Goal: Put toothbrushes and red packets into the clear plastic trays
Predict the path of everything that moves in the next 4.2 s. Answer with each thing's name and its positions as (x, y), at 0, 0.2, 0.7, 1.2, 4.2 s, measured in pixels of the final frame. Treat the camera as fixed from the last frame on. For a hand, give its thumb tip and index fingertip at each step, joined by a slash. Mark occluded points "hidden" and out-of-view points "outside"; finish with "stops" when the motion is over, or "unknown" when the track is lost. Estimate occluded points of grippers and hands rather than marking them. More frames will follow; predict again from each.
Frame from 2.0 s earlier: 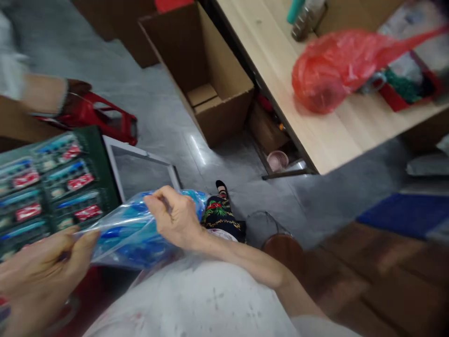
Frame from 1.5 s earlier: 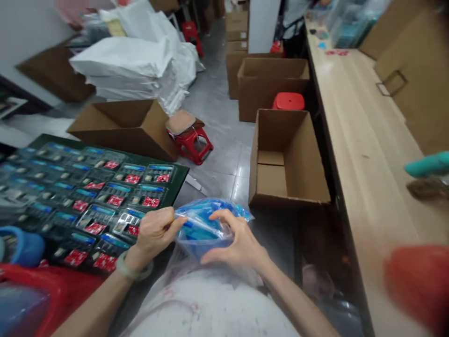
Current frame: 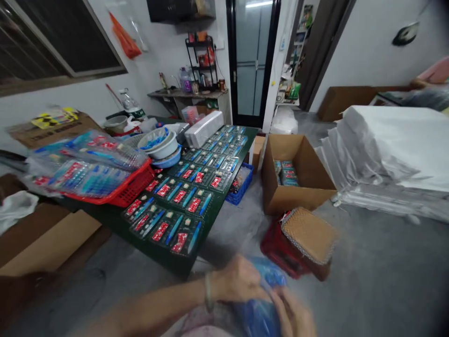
clear plastic bag of blue items: (258, 295) (269, 282) (270, 212) (258, 186) (226, 178)
left hand: (270, 307)/(246, 291) (274, 285)/(259, 262) (268, 220)/(262, 220) (257, 184)/(255, 185) unknown

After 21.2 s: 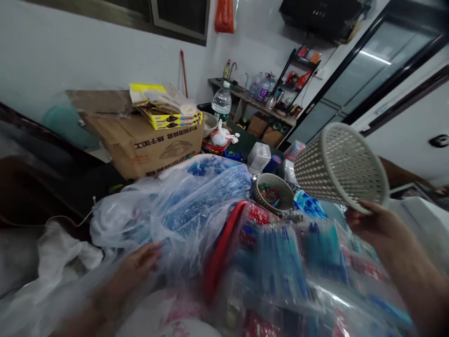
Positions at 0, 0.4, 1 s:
white perforated plastic basket: (340, 168) (313, 161) (351, 186)
left hand: (161, 257)/(161, 249) (179, 240)/(184, 236) (211, 264)/(209, 263)
right hand: (351, 203)/(359, 199) (326, 190)/(329, 187) (356, 227)/(357, 223)

